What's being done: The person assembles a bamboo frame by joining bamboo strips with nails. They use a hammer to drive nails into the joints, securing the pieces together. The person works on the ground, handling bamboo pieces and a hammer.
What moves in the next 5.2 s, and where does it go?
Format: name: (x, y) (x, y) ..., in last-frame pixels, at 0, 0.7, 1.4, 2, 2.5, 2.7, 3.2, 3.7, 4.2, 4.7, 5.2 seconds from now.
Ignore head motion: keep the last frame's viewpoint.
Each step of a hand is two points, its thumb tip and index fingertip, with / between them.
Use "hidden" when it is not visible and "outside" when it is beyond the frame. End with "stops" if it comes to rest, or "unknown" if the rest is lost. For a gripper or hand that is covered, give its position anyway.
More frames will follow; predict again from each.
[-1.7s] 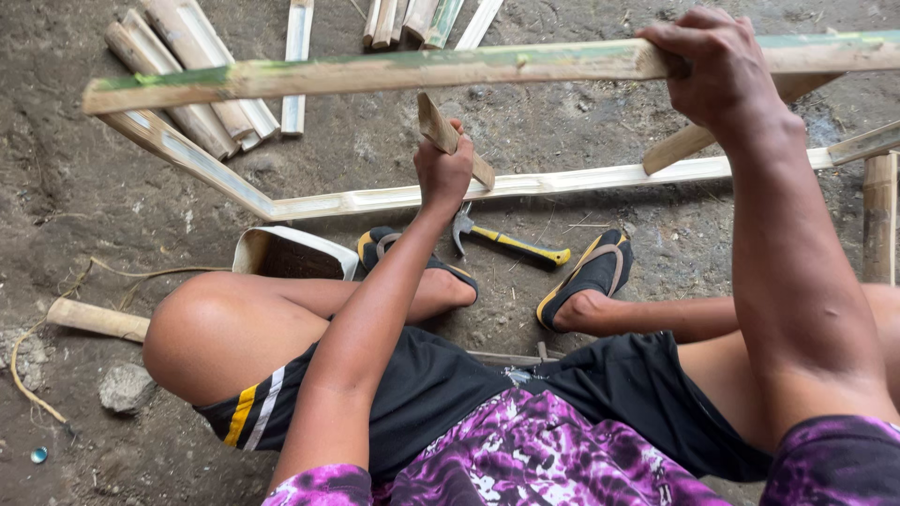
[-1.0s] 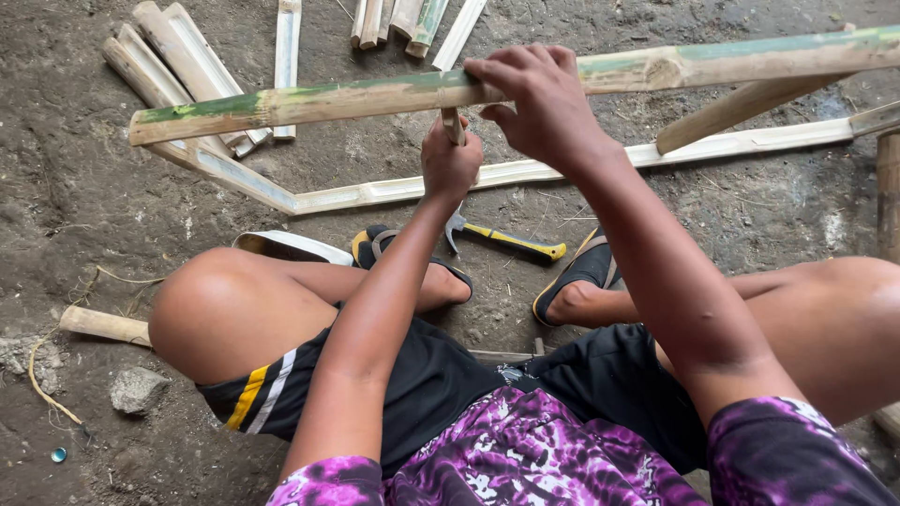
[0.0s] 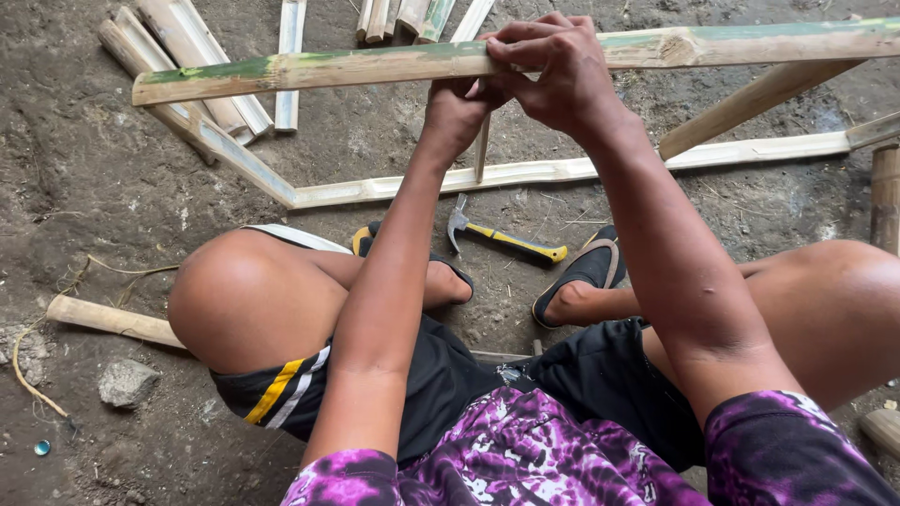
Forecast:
bamboo frame: (626, 49) (632, 52) (595, 48) (613, 42) (606, 49) (614, 23) (623, 46) (633, 47) (631, 49) (632, 45) (615, 59)
short bamboo crosspiece: (482, 138) (488, 141) (450, 136) (448, 123) (456, 129) (489, 123) stops
yellow and black claw hammer: (501, 239) (501, 239) (501, 239) (501, 239) (501, 239) (501, 239) (495, 238) (615, 110) (591, 62) (607, 64) (589, 168)
small metal nail: hidden hidden hidden hidden hidden hidden hidden (516, 35) (518, 42) (524, 39) (505, 62)
left hand: (512, 90)/(498, 51) (526, 88)/(516, 68) (280, 226)/(287, 231) (313, 248)/(313, 253) (488, 25)/outside outside (520, 28)/(520, 41) (522, 50)/(517, 55) (520, 54)/(516, 60) (526, 51)/(521, 47) (483, 98)/(504, 61)
right hand: (498, 73)/(486, 52) (506, 80)/(494, 46) (484, 99)/(475, 48) (498, 94)/(483, 42) (511, 65)/(496, 20) (542, 114)/(537, 108) (518, 259)/(526, 235) (642, 194)/(633, 175) (620, 128)/(637, 151) (636, 128)/(650, 151) (645, 189)/(638, 154)

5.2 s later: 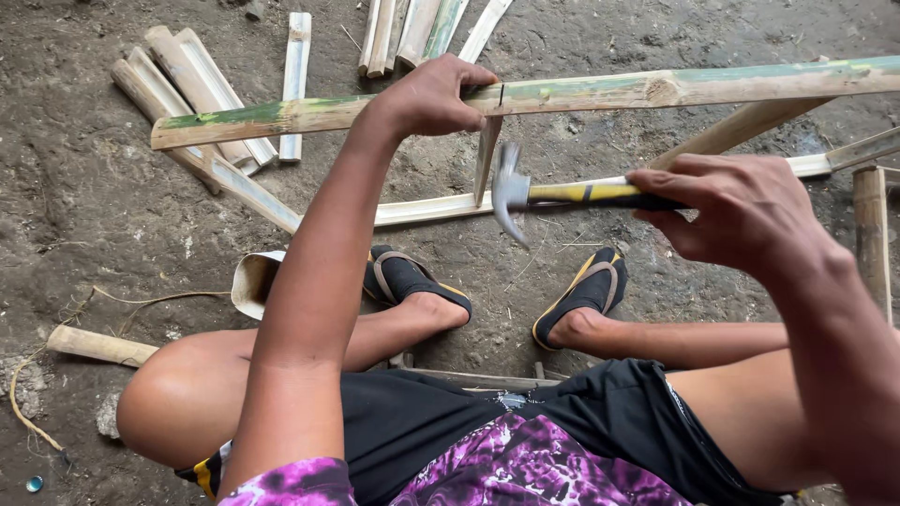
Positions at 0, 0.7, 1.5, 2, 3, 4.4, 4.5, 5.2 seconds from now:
bamboo frame: (605, 91) (612, 103) (615, 94) (621, 91) (589, 91) (582, 88) stops
yellow and black claw hammer: (584, 193) (615, 139) (592, 106) (596, 106) (593, 67) (490, 108) (467, 111) (451, 123)
left hand: (480, 128)/(500, 93) (509, 136)/(506, 83) (508, 99)/(505, 94) (519, 102)/(502, 71) (440, 110)/(435, 124) (402, 134)/(392, 96) (292, 164)/(294, 152) (321, 291)/(319, 292)
right hand: (639, 213)/(630, 180) (653, 177)/(658, 169) (637, 163)/(641, 188) (638, 164)/(642, 196) (644, 133)/(637, 171) (511, 151)/(528, 170) (488, 152)/(505, 167) (474, 178)/(481, 200)

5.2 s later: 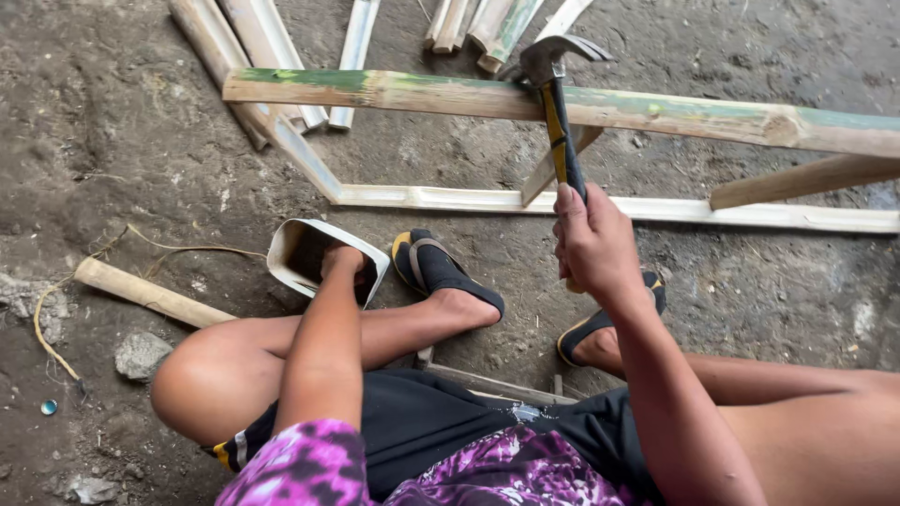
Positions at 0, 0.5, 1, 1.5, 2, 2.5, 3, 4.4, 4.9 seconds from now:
bamboo frame: (703, 119) (703, 119) (732, 137) (712, 133) (726, 137) (711, 144) (714, 142) (719, 133) (715, 141)
yellow and black claw hammer: (560, 134) (631, 131) (715, 144) (811, 128) (716, 144) outside (733, 145) (812, 122) (683, 246)
small metal nail: hidden hidden (584, 97) (609, 89) (606, 103) (603, 116) (603, 116) hidden hidden
left hand: (355, 264)/(351, 263) (477, 115)/(478, 113) (604, 93)/(595, 105) (617, 99)/(612, 103) (614, 105)/(611, 106) (586, 167)/(526, 138) (582, 153)/(530, 133) (580, 155)/(525, 124) (591, 158)/(561, 104)
right hand: (561, 193)/(561, 217) (632, 179)/(622, 206) (711, 207)/(689, 229) (777, 210)/(759, 234) (777, 195)/(771, 222) outside (766, 176)/(764, 210) (811, 211)/(768, 227) (719, 282)/(731, 301)

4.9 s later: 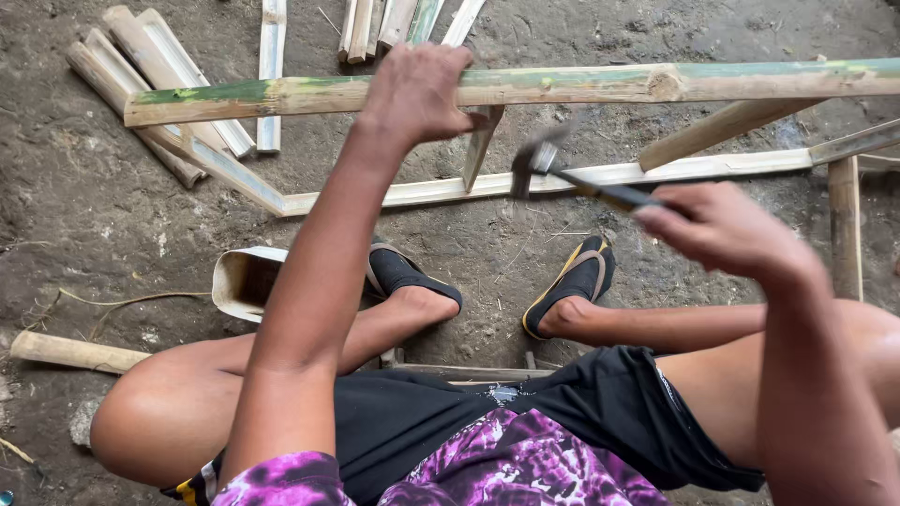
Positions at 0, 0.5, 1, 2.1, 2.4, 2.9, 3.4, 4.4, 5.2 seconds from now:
bamboo frame: (602, 84) (578, 46) (536, 107) (429, 91) (415, 83) (377, 74) (362, 81) (355, 85) (318, 79)
short bamboo crosspiece: (480, 145) (480, 145) (387, 87) (514, 141) (494, 141) (503, 123) (493, 111) (479, 139) (457, 147)
yellow and black claw hammer: (598, 191) (538, 245) stops
left hand: (498, 125)/(459, 79) (446, 62)/(448, 60) outside/(361, 5) (388, 115)/(347, 95) (310, 101)/(298, 89) (489, 114)/(474, 75) (502, 123)/(468, 74) (500, 125)/(477, 72) (465, 89)/(435, 30)
right hand: (637, 218)/(655, 233) (569, 212)/(572, 184) (555, 227)/(548, 216) (490, 126)/(487, 64) (520, 159)/(513, 50) (503, 127)/(515, 33) (486, 132)/(511, 36) (462, 95)/(462, 90) (461, 103)/(466, 108)

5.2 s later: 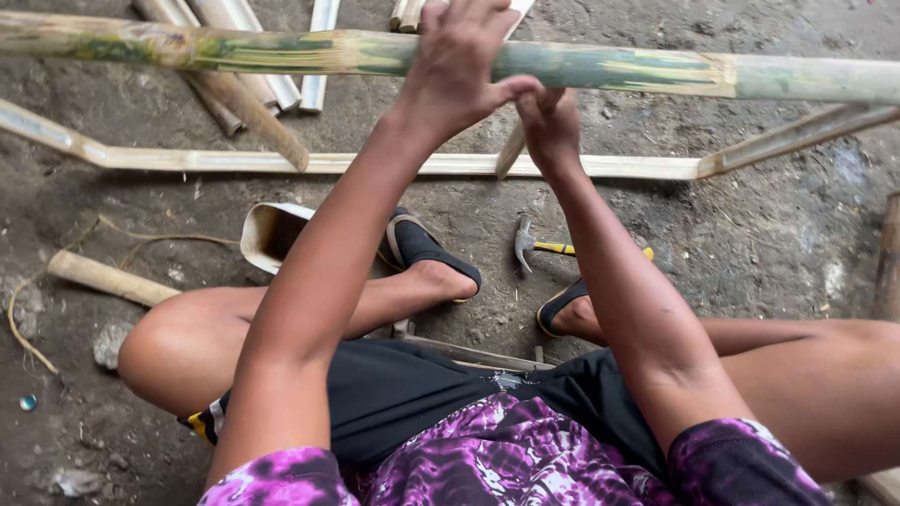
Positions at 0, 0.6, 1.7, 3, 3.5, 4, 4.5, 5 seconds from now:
bamboo frame: (394, 53) (360, 63) (416, 68) (416, 67) (421, 80) (423, 92) stops
short bamboo crosspiece: (519, 136) (462, 134) (547, 131) stops
yellow and black claw hammer: (557, 249) (557, 249) (573, 250) (618, 191) (671, 138) (664, 96) (682, 59) (690, 134)
left hand: (534, 81)/(515, 19) (332, 250)/(333, 254) (542, 24)/(545, 18) (558, 33)/(558, 44) (561, 62)/(571, 58) (564, 82)/(570, 78) (563, 89)/(570, 78) (559, 84)/(562, 77)
right hand: (521, 97)/(524, 102) (522, 108)/(528, 100) (570, 263)/(573, 245) (601, 222)/(597, 235) (669, 220)/(656, 232) (667, 189)/(673, 197) (669, 148)/(681, 168) (699, 225)/(689, 244)

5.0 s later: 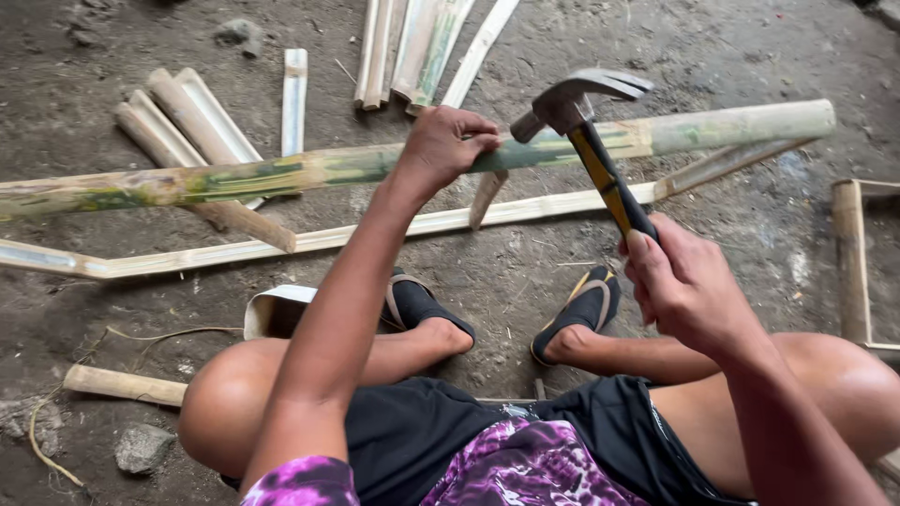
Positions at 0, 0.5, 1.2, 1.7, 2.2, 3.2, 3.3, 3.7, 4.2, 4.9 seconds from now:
bamboo frame: (373, 163) (372, 213) (381, 260) (380, 257) (376, 232) (360, 175) (359, 171) (355, 169) (354, 166) (314, 144)
short bamboo crosspiece: (487, 197) (506, 238) (476, 217) (471, 214) (470, 202) (468, 195) stops
yellow and black claw hammer: (605, 176) (526, 218) (506, 225) (502, 216) (503, 197) (557, 144) (580, 106) (577, 109) (671, 71) (489, 146)
left hand: (494, 136)/(496, 130) (503, 228)/(480, 181) (493, 246)/(480, 189) (491, 242)/(476, 186) (498, 233)/(474, 191) (451, 147)/(439, 164) (445, 147)/(440, 162) (450, 138)/(435, 163) (470, 138)/(435, 165) (394, 149)/(381, 112)
right hand: (640, 243)/(636, 260) (527, 222)/(524, 235) (510, 263)/(504, 261) (505, 255)/(499, 254) (501, 228)/(493, 225) (596, 196)/(613, 215) (628, 185)/(632, 205) (617, 175)/(621, 208) (661, 152)/(638, 186) (507, 197)/(527, 213)

